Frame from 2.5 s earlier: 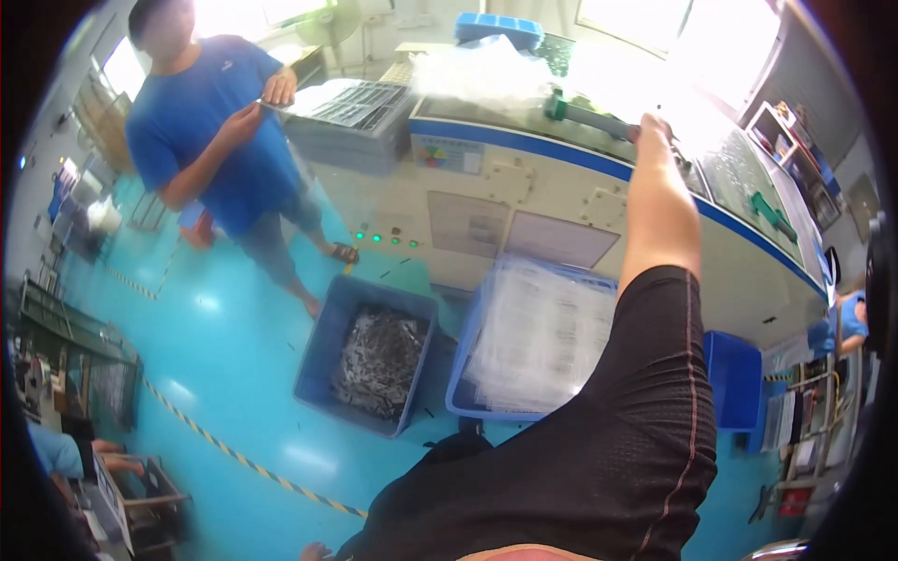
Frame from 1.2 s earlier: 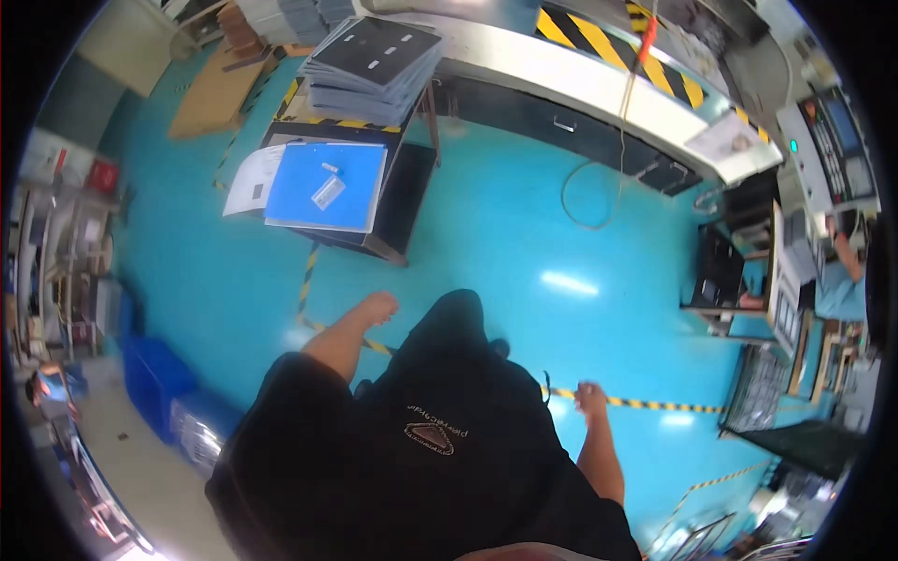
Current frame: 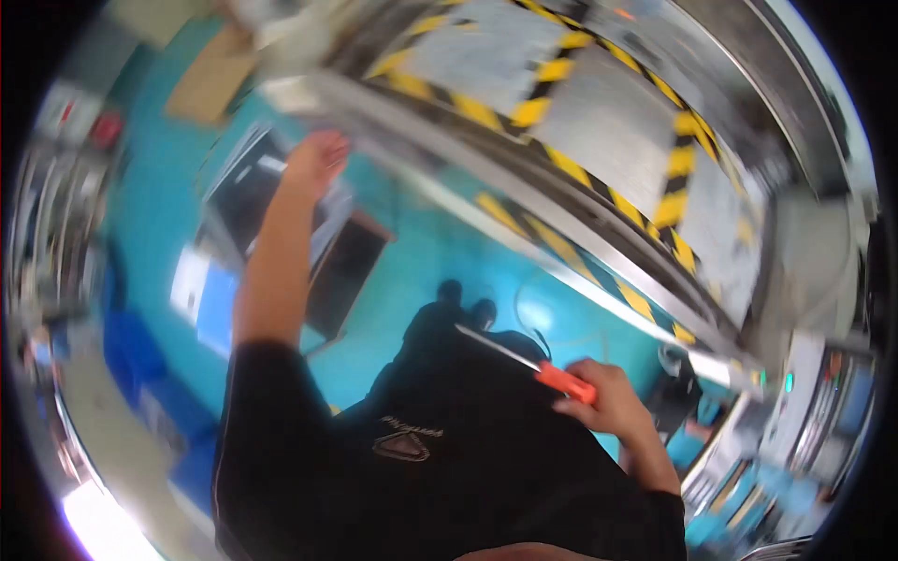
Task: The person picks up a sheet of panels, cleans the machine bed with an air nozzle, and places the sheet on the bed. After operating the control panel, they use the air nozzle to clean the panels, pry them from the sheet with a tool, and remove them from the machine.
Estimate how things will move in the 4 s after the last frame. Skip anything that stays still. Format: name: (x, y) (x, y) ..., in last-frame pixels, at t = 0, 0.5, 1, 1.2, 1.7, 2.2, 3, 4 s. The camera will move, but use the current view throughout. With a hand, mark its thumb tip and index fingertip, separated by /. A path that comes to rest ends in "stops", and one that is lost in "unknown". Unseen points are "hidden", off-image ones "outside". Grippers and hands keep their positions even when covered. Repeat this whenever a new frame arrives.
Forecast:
orange air blow gun: (564, 381) (667, 201) (709, 245) (682, 163) (698, 140) (650, 314) (611, 342) (621, 358)
left hand: (338, 144)/(343, 143) (487, 281)/(510, 255) (427, 300)/(432, 268) (412, 307)/(410, 301) (384, 358)/(383, 348) (590, 329)/(628, 286) (595, 352)/(619, 331) (609, 367)/(620, 350)
right hand: (549, 394)/(564, 363) (649, 226)/(664, 224) (712, 253)/(718, 263) (661, 165)/(662, 173) (680, 145)/(685, 149) (642, 328)/(656, 307) (798, 392)/(810, 397) (813, 430)/(823, 440)

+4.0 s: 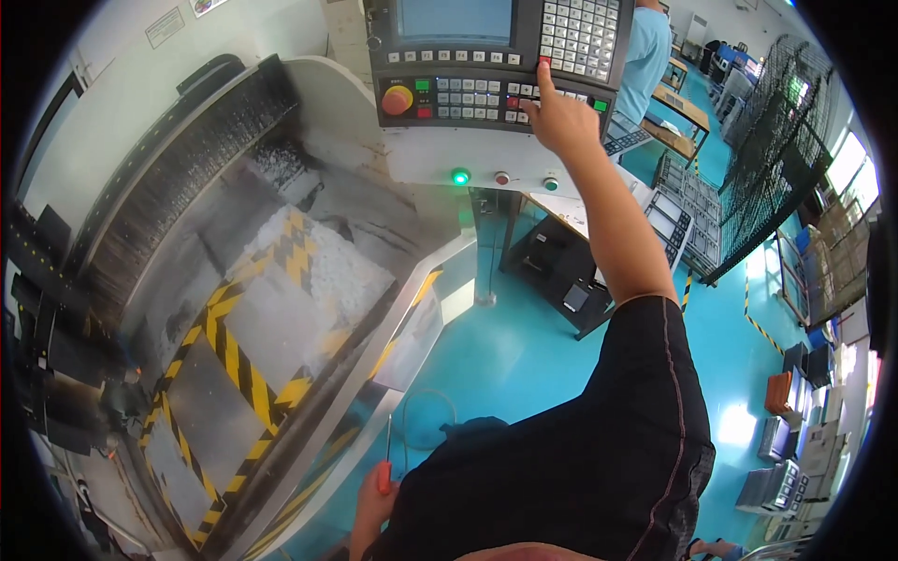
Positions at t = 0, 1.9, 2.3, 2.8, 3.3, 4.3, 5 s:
orange air blow gun: (384, 477) (389, 467) (385, 466) (388, 477) (390, 481) (394, 493) (405, 496)
left hand: (398, 484)/(386, 465) (398, 472)/(388, 454) (399, 471)/(385, 453) (401, 484)/(388, 463) (401, 488)/(391, 469) (402, 493)/(395, 479) (402, 505)/(404, 496)
right hand: (524, 101)/(545, 63) (479, 179)/(490, 125) (534, 19)/(570, 16) (619, 44)/(616, 54) (605, 59)/(613, 55) (489, 160)/(497, 130) (496, 145)/(507, 126)

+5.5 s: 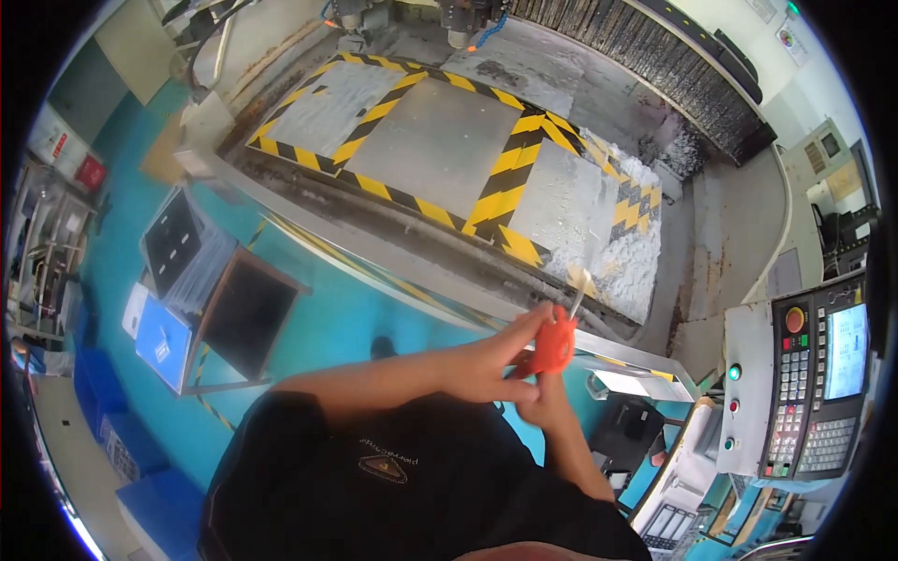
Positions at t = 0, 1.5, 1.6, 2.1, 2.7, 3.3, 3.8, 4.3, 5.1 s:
orange air blow gun: (554, 344) (422, 216) (423, 218) (440, 256) (504, 257) (505, 259) (572, 187) (625, 217) (612, 213)
blue coolant hose with orange tip: (326, 13) (326, 13) (326, 13) (326, 13) (418, 21) (416, 14) (407, 17) stops
blue coolant hose with orange tip: (491, 31) (491, 31) (491, 31) (491, 31) (491, 31) (491, 31) (491, 31) (650, 84) (638, 95)
left hand: (532, 389)/(549, 318) (317, 328)/(330, 325) (319, 330)/(333, 327) (379, 142)/(387, 139) (433, 31)/(435, 33) (409, 36)/(414, 18) (519, 107)/(524, 106) (608, 122)/(604, 109) (625, 108)/(619, 118)
right hand: (515, 369)/(542, 319) (426, 235)/(444, 232) (427, 246)/(446, 241) (425, 271)/(450, 280) (485, 256)/(483, 269) (487, 260)/(483, 277) (553, 192)/(561, 217) (619, 216)/(606, 228) (603, 214)/(595, 230)

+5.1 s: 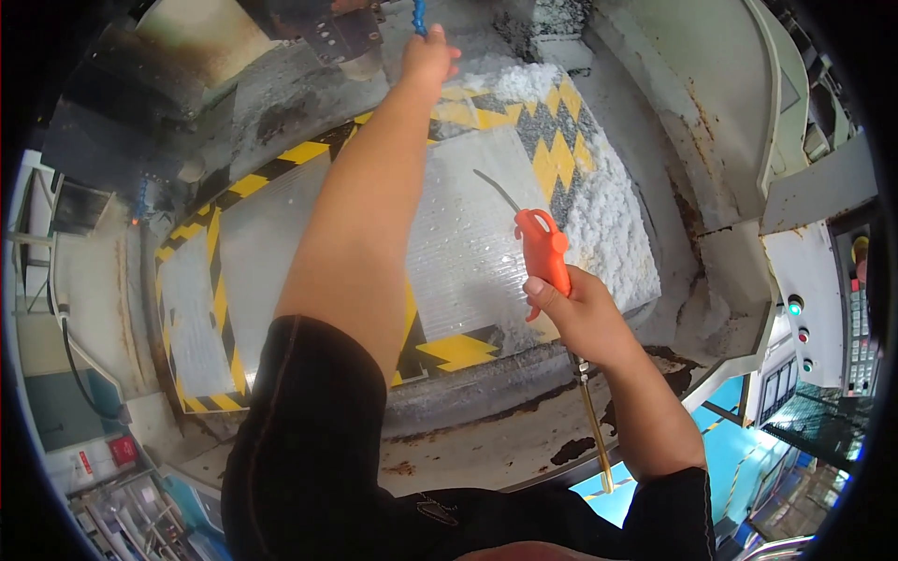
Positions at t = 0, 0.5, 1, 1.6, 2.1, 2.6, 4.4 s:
orange air blow gun: (543, 251) (540, 256) (516, 268) (444, 344) hidden (124, 20) hidden
blue coolant hose with orange tip: (420, 20) (449, 9) (421, 11) (441, 18) stops
left hand: (438, 24)/(443, 41) (459, 8)/(483, 16) (456, 19)/(463, 27) (272, 255)/(277, 243) (234, 164)/(231, 161) (241, 158)/(237, 155) (350, 104)/(355, 100)
right hand: (530, 280)/(534, 293) (526, 293)/(543, 308) (511, 309)/(534, 309) (444, 407)/(457, 361) (81, 139)/(102, 51) unknown

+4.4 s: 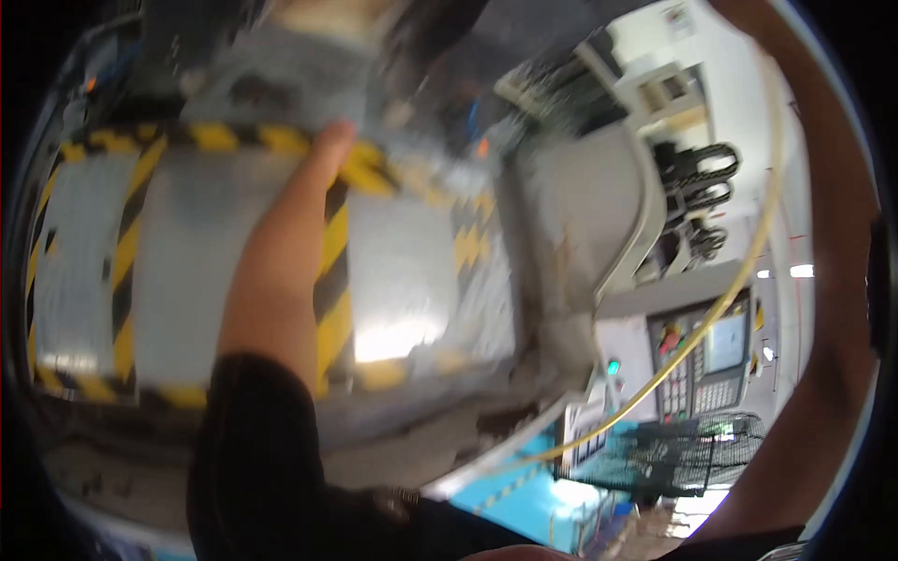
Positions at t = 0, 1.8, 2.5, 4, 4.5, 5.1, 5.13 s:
orange air blow gun: hidden (540, 381) (391, 391) (405, 551) (371, 559) stops
small metal cutting bit: hidden hidden (243, 251) (297, 509) (273, 505) (255, 510) (255, 510)
left hand: (353, 132)/(357, 130) (231, 110)/(230, 106) (259, 260)/(248, 253) (290, 501)/(283, 500) (266, 500)/(259, 498) (250, 508)/(243, 504) (250, 508)/(243, 504)
right hand: outside (529, 405)/(527, 391) (401, 414)/(423, 406) (417, 560)/(428, 543) outside/(395, 553) stops

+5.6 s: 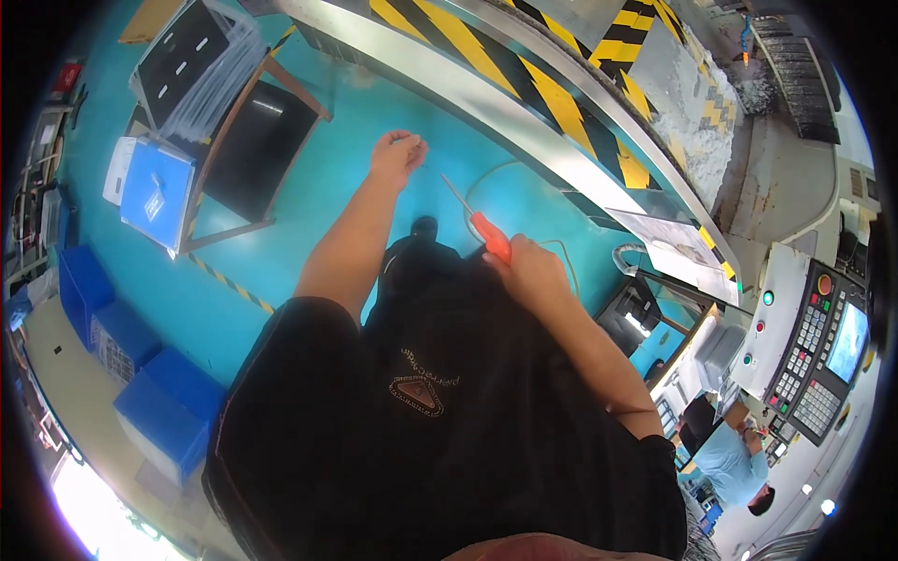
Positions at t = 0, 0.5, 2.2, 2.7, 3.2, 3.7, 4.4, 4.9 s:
small metal cutting bit: (404, 139) (403, 141) (406, 153) (413, 157) (410, 160) (415, 154) (418, 153) (423, 158)
left hand: (417, 136)/(407, 134) (419, 140)/(407, 137) (418, 151)/(410, 148) (414, 149)/(408, 147) (410, 152)/(405, 149) (420, 152)/(409, 151) stops

